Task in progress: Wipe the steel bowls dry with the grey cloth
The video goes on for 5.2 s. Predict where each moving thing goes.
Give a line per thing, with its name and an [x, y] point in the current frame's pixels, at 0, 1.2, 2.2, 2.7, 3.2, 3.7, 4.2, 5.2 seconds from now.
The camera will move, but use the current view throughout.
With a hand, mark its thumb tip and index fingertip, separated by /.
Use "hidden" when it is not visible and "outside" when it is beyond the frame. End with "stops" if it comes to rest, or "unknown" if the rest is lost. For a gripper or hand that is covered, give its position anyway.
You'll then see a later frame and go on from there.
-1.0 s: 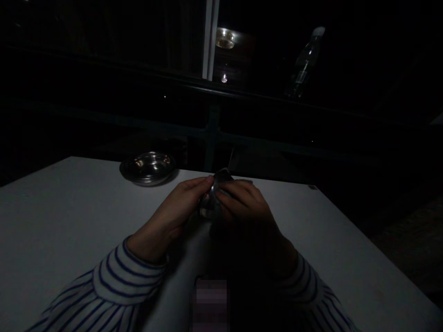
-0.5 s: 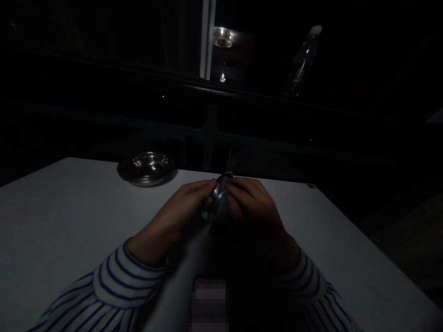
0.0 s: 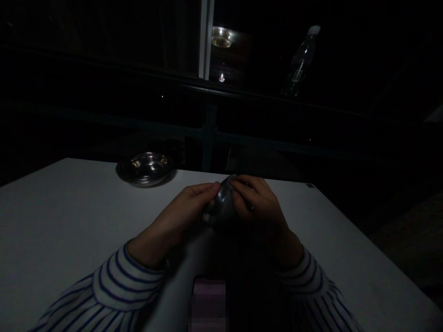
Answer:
small steel bowl: [219, 200] [214, 200] [210, 194] [219, 201] [222, 200] [221, 201] [218, 201] [210, 192]
grey cloth: [228, 207] [220, 202] [225, 190] [230, 207] [233, 208] [235, 207] [233, 205] [228, 191]
left hand: [225, 187]/[233, 193] [220, 181]/[228, 192] [216, 182]/[222, 189] [223, 189]/[232, 196] [225, 191]/[232, 198] [223, 189]/[229, 198] [222, 187]/[229, 195] [209, 179]/[213, 182]
right hand: [234, 195]/[227, 184] [220, 208]/[215, 193] [214, 216]/[207, 200] [233, 198]/[226, 187] [237, 194]/[230, 183] [238, 192]/[231, 181] [237, 196]/[230, 187] [205, 223]/[197, 215]

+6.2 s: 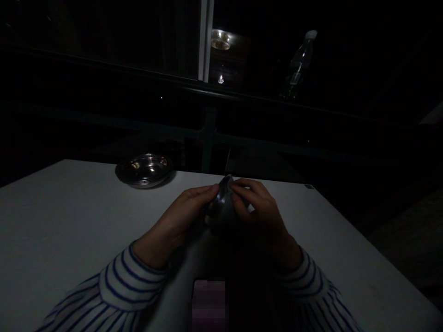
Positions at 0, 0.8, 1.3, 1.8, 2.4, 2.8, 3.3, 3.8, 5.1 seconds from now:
small steel bowl: [219, 202] [216, 204] [215, 205] [213, 206] [218, 205] [214, 210] [211, 210] [209, 206] [208, 198]
grey cloth: [230, 208] [224, 208] [224, 209] [222, 206] [229, 203] [223, 207] [218, 210] [217, 202] [225, 194]
left hand: [223, 189]/[232, 189] [222, 188]/[231, 193] [223, 190]/[230, 196] [221, 189]/[229, 192] [224, 189]/[233, 191] [222, 192]/[227, 200] [219, 190]/[220, 196] [217, 188]/[218, 192] [210, 182]/[218, 190]
right hand: [234, 198]/[227, 188] [228, 202]/[222, 188] [227, 203]/[222, 191] [222, 210]/[217, 197] [232, 200]/[229, 187] [227, 204]/[222, 193] [220, 211]/[215, 200] [217, 217]/[212, 205] [209, 226]/[202, 210]

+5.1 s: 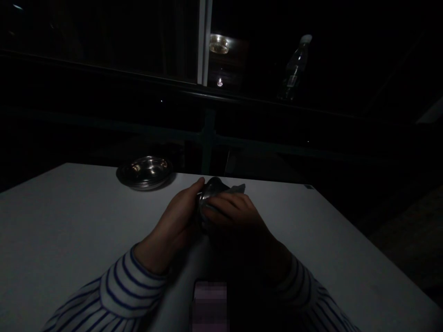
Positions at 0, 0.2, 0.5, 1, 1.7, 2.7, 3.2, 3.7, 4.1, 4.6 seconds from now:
small steel bowl: [208, 198] [212, 206] [208, 202] [210, 204] [211, 198] [211, 206] [214, 204] [212, 200] [212, 206] [217, 207]
grey cloth: [224, 194] [220, 206] [219, 197] [219, 200] [230, 193] [219, 203] [220, 203] [222, 194] [221, 208] [226, 207]
left hand: [209, 183]/[217, 190] [217, 187]/[223, 192] [211, 186]/[218, 190] [213, 188]/[220, 191] [214, 186]/[220, 192] [217, 187]/[222, 192] [218, 189]/[222, 192] [215, 185]/[221, 190] [219, 186]/[224, 196] [224, 192]/[230, 200]
right hand: [208, 226]/[202, 210] [222, 207]/[217, 192] [213, 220]/[208, 207] [215, 214]/[211, 202] [210, 221]/[205, 208] [217, 209]/[213, 198] [220, 207]/[216, 195] [214, 217]/[209, 203] [222, 208]/[217, 196] [231, 199]/[227, 188]

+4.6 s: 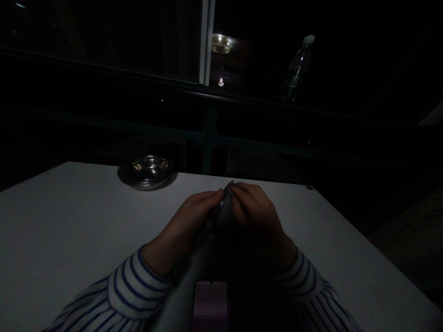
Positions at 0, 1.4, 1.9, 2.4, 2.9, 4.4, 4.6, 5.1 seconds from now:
small steel bowl: [219, 207] [221, 205] [216, 205] [214, 204] [217, 206] [215, 200] [216, 204] [215, 205]
grey cloth: [228, 207] [233, 211] [225, 211] [222, 198] [225, 209] [234, 192] [226, 194] [223, 200]
left hand: [226, 193]/[232, 201] [225, 192]/[228, 199] [222, 190]/[227, 197] [221, 190]/[225, 196] [222, 193]/[228, 198] [220, 189]/[226, 192] stops
right hand: [233, 200]/[228, 189] [237, 198]/[230, 188] [227, 206]/[222, 196] [220, 214]/[215, 202] [228, 209]/[222, 197] [215, 217]/[211, 204] [222, 209]/[218, 197] [221, 209]/[217, 197]

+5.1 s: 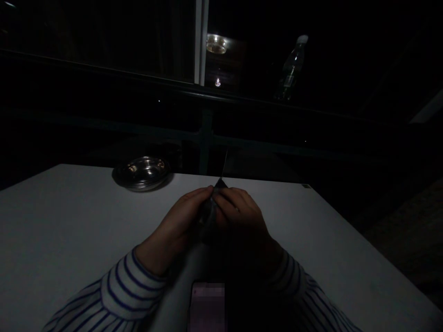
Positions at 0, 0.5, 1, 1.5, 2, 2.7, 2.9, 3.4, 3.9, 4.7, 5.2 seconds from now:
small steel bowl: [210, 206] [217, 205] [219, 204] [211, 202] [218, 205] [214, 203] [209, 201] [219, 203] [220, 200] [216, 200] [213, 201]
grey cloth: [218, 200] [227, 209] [229, 210] [230, 193] [233, 209] [226, 207] [228, 191] [236, 204] stops
left hand: [217, 191]/[221, 193] [223, 195]/[227, 201] [221, 194]/[224, 199] [216, 189]/[222, 193] [217, 190]/[221, 197] [217, 189]/[221, 195] [214, 187]/[220, 192] [216, 186]/[222, 195] [219, 190]/[225, 196] [212, 183]/[220, 189] [208, 182]/[215, 187]
right hand: [217, 210]/[213, 197] [233, 196]/[227, 187] [232, 197]/[226, 187] [213, 215]/[209, 201] [236, 194]/[229, 186] [228, 201]/[223, 192] [212, 217]/[208, 204] [240, 192]/[231, 184] [237, 193]/[231, 181] [242, 190]/[232, 180] [236, 194]/[227, 182]

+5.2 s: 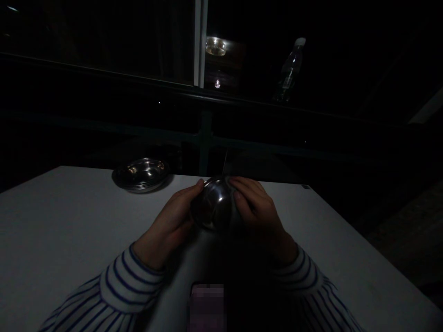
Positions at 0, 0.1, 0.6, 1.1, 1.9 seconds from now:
small steel bowl: [213, 203] [212, 199] [212, 204] [208, 216] [209, 209]
grey cloth: [234, 205] [237, 203] [232, 204] [231, 195] [234, 202]
right hand: [235, 196]/[226, 184] [241, 192]/[231, 179] [234, 201]/[223, 185] [228, 210]/[216, 194] [232, 201]/[220, 185]

